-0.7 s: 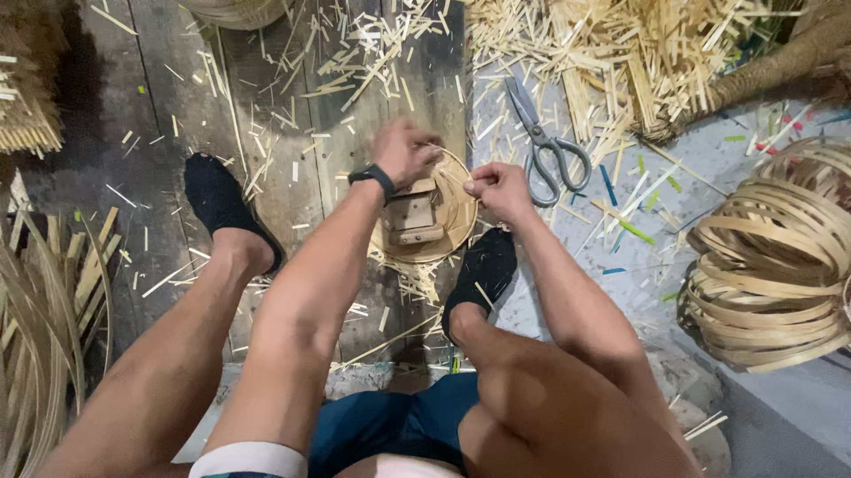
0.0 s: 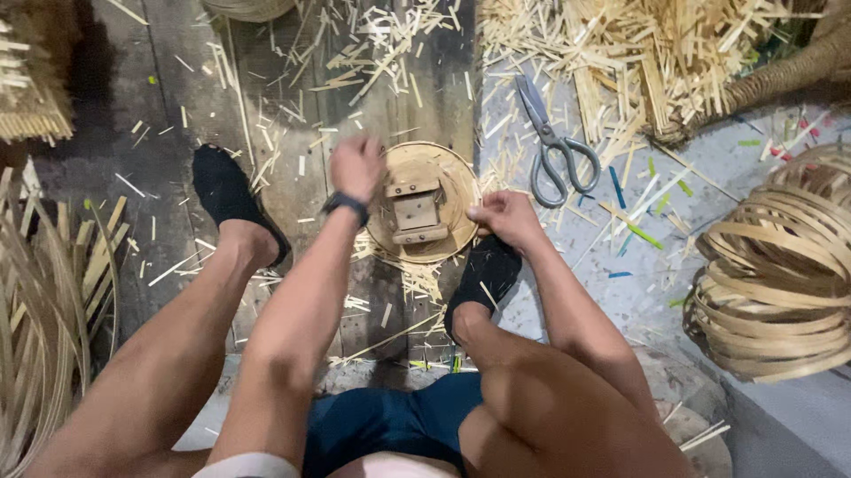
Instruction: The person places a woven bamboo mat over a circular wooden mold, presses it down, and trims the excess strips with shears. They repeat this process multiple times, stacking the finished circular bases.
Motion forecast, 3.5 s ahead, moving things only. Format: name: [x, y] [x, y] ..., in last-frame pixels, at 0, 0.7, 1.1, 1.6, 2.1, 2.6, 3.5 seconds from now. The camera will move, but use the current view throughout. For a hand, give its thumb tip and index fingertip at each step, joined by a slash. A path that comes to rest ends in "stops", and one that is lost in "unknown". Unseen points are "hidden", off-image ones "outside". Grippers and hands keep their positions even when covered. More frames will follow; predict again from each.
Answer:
round wooden mold with block handle: [420, 204] [415, 195] [420, 198] [411, 172] [431, 174] [435, 164] [580, 201]
circular woven bamboo base: [422, 202] [417, 195] [421, 197] [412, 172] [423, 163] [418, 156] [377, 149]
left hand: [381, 142]/[377, 143] [362, 208]/[377, 204] [380, 222]/[385, 216] [385, 216]/[391, 212] [388, 171]/[394, 147] [381, 133]/[388, 119] [428, 203]/[429, 178]
right hand: [471, 208]/[479, 202] [467, 216]/[463, 223] [465, 219]/[462, 227] [454, 210]/[451, 211] [413, 206]/[465, 145] [414, 192]/[467, 142] [564, 200]/[627, 175]

